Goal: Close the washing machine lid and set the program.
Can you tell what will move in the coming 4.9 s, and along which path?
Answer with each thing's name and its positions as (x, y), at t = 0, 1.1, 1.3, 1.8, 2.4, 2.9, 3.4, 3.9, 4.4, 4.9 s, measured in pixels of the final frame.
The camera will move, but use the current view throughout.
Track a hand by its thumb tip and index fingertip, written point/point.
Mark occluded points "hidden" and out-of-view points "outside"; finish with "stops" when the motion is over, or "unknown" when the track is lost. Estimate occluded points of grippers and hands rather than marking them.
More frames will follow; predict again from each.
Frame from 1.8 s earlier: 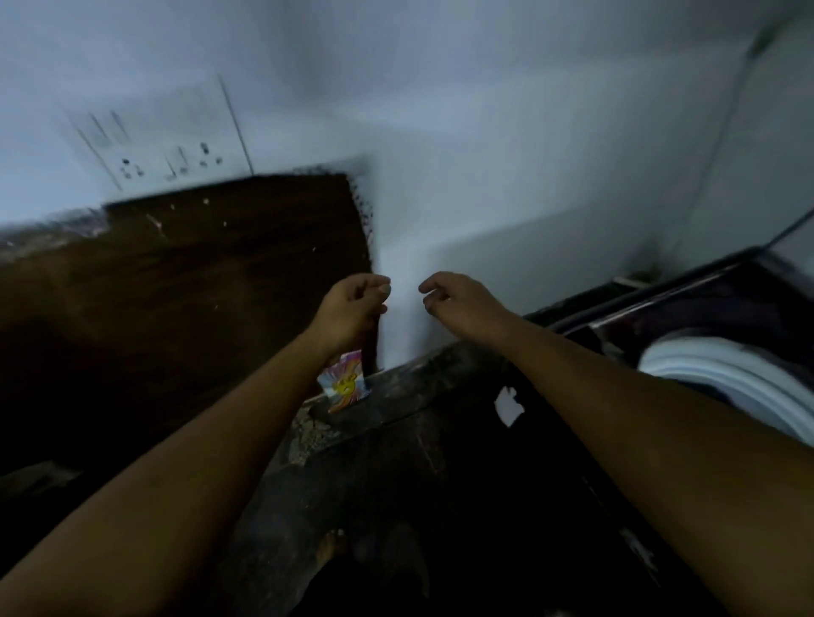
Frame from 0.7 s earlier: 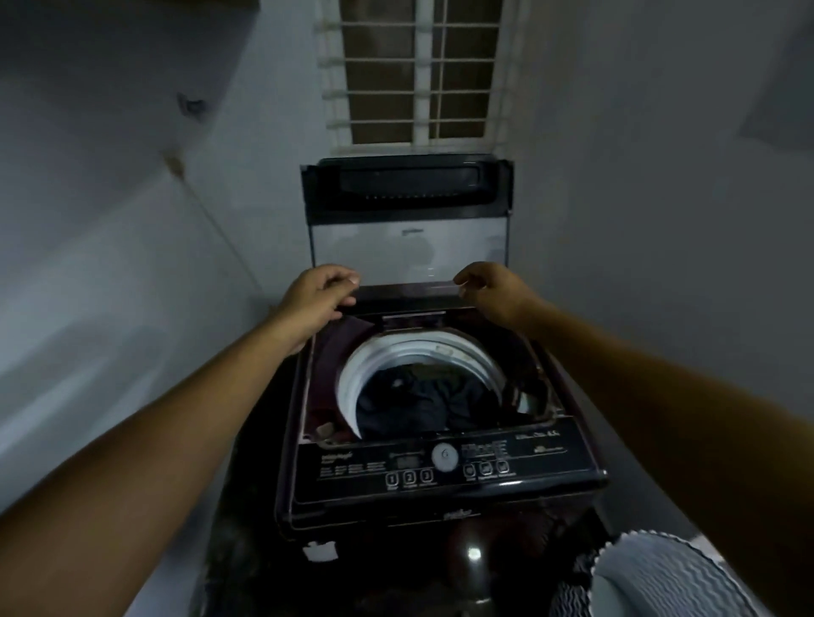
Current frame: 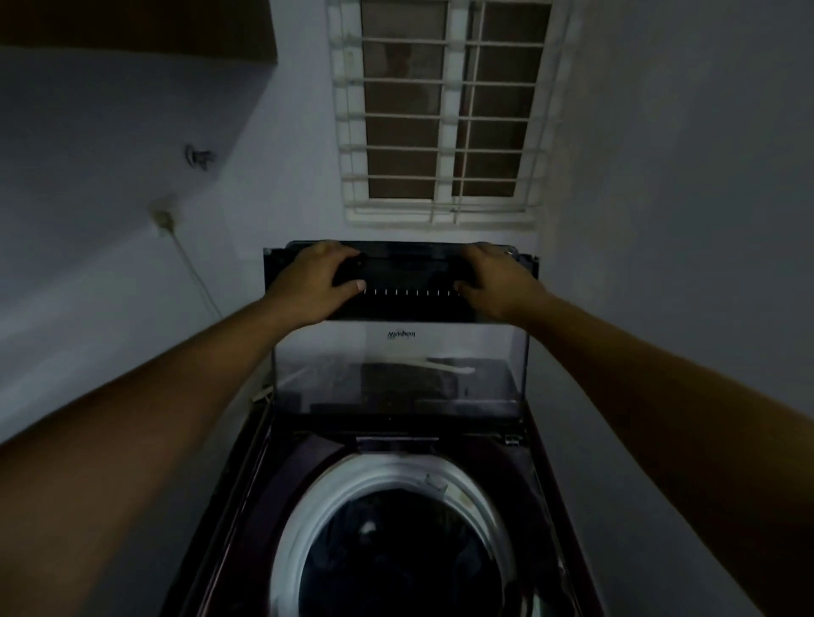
black and glass washing machine lid: (401, 331) (397, 371) (381, 424) (378, 522) (392, 549) (393, 547) stops
left hand: (362, 284)/(354, 252) (344, 300)/(347, 280) (334, 372)/(344, 349) (320, 616)/(336, 514) outside/(346, 593) outside/(338, 613) outside outside outside outside
right hand: (457, 288)/(459, 259) (469, 299)/(480, 292) (463, 378)/(479, 374) (466, 604)/(473, 528) outside/(456, 595) outside/(456, 611) outside outside outside outside

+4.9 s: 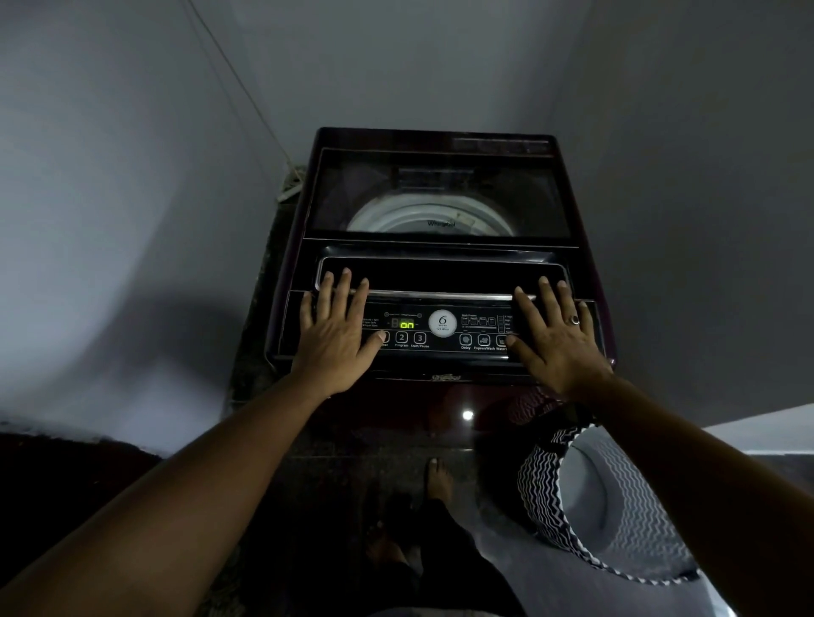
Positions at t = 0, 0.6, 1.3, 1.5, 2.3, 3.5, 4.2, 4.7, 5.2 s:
left hand: (382, 331)/(360, 282) (386, 334)/(361, 282) (384, 334)/(361, 284) (385, 333)/(361, 283) (405, 334)/(363, 282) (405, 335)/(363, 281) (414, 348)/(364, 282) (415, 346)/(364, 281) (422, 336)/(364, 284)

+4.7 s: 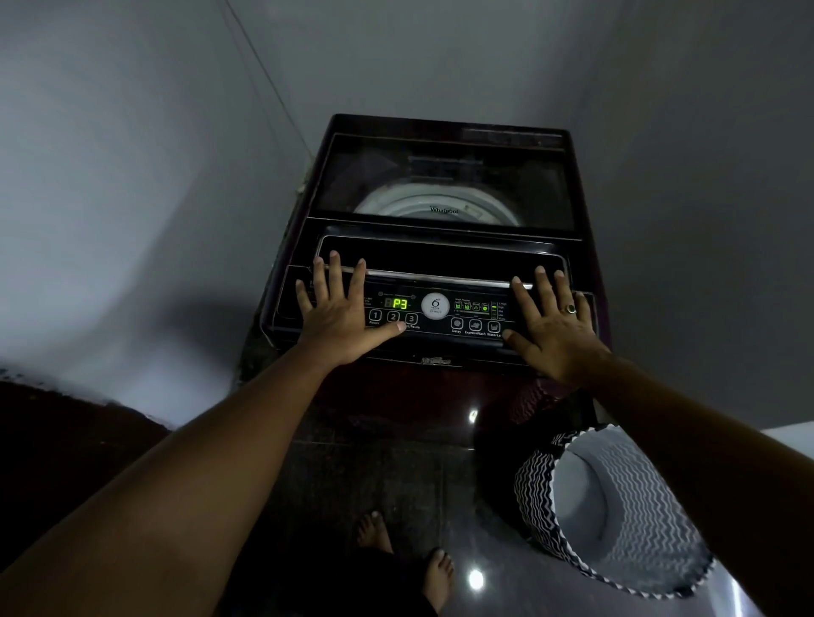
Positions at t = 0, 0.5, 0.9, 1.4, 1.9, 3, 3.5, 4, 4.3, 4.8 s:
left hand: (405, 326)/(359, 260) (412, 316)/(360, 263) (415, 318)/(360, 263) (401, 353)/(361, 264) (374, 329)/(355, 259) (368, 321)/(346, 256) stops
right hand: (505, 330)/(519, 279) (504, 331)/(520, 279) (504, 331)/(520, 278) (503, 334)/(519, 276) (509, 339)/(536, 275) stops

